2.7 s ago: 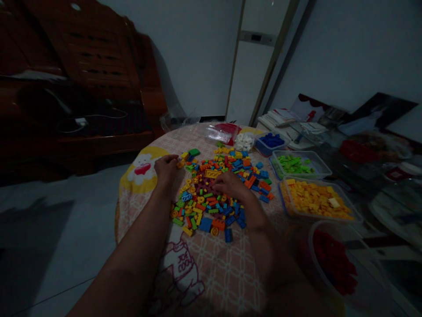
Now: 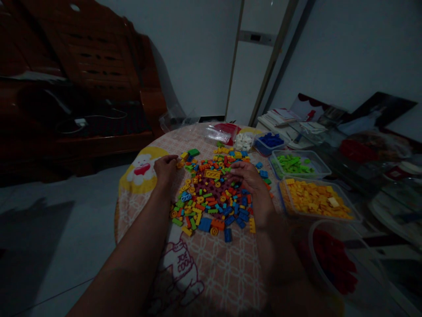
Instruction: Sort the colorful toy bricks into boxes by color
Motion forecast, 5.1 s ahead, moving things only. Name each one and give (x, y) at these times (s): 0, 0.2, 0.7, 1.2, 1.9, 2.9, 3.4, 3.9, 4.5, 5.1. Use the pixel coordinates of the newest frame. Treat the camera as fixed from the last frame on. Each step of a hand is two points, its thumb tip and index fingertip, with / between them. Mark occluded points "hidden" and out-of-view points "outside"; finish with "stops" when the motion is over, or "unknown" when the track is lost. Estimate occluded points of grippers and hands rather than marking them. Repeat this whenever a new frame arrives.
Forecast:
right hand: (228, 170)/(232, 167) (242, 164)/(243, 160) (288, 163)/(303, 160) (286, 162)/(299, 152) (235, 184)/(231, 182) (235, 169)/(236, 172) (277, 160)/(279, 158) (222, 178)/(220, 177) (214, 194)/(212, 198) (199, 193)/(191, 188)

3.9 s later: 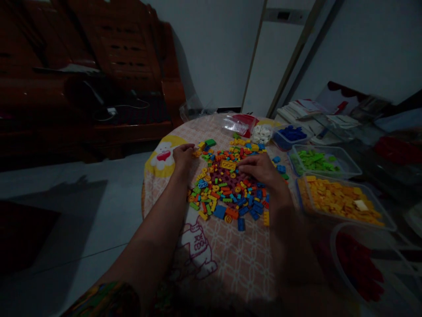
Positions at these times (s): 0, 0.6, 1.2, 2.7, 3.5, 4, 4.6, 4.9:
right hand: (239, 168)/(237, 167) (229, 184)/(226, 187) (214, 182)/(207, 176) (296, 151)/(301, 150) (229, 178)/(224, 174) (230, 167)/(231, 170) (306, 156)/(316, 152) (266, 151)/(265, 150)

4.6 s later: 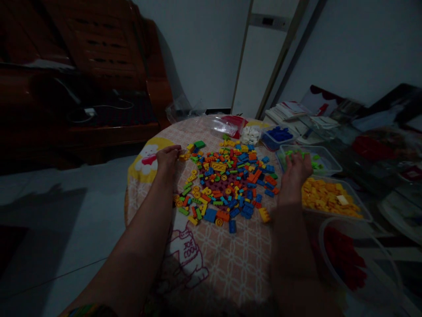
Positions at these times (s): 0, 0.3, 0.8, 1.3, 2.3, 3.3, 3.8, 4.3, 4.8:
right hand: (292, 156)/(301, 152) (255, 153)/(254, 151) (219, 183)/(214, 179) (220, 183)/(216, 179) (285, 153)/(288, 156) (226, 173)/(224, 175) (227, 173)/(220, 170) (230, 166)/(233, 165) (292, 153)/(305, 150)

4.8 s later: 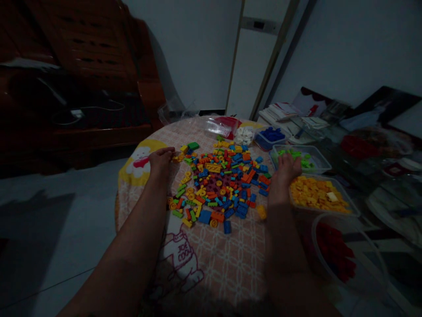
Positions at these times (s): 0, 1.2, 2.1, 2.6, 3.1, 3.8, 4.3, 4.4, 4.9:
pile of mixed colorful toy bricks: (218, 183) (224, 178) stops
right hand: (284, 153)/(297, 150) (205, 194)/(197, 187) (232, 172)/(227, 173) (232, 167)/(232, 168) (236, 162)/(237, 161) (245, 154)/(243, 153) (211, 177)/(212, 181) (213, 171)/(215, 180) (223, 162)/(225, 163)

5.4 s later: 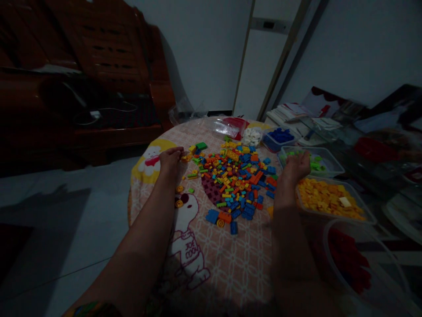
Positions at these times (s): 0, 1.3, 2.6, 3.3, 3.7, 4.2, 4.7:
left hand: (182, 154)/(182, 148) (182, 154)/(182, 149) (179, 153)/(178, 147) (175, 152)/(173, 146) (167, 149)/(165, 142) (168, 149)/(166, 144) unknown
right hand: (290, 156)/(303, 147) (232, 168)/(226, 164) (196, 192)/(188, 189) (202, 188)/(198, 190) (178, 215)/(168, 214) (202, 195)/(198, 198) (227, 180)/(220, 178)

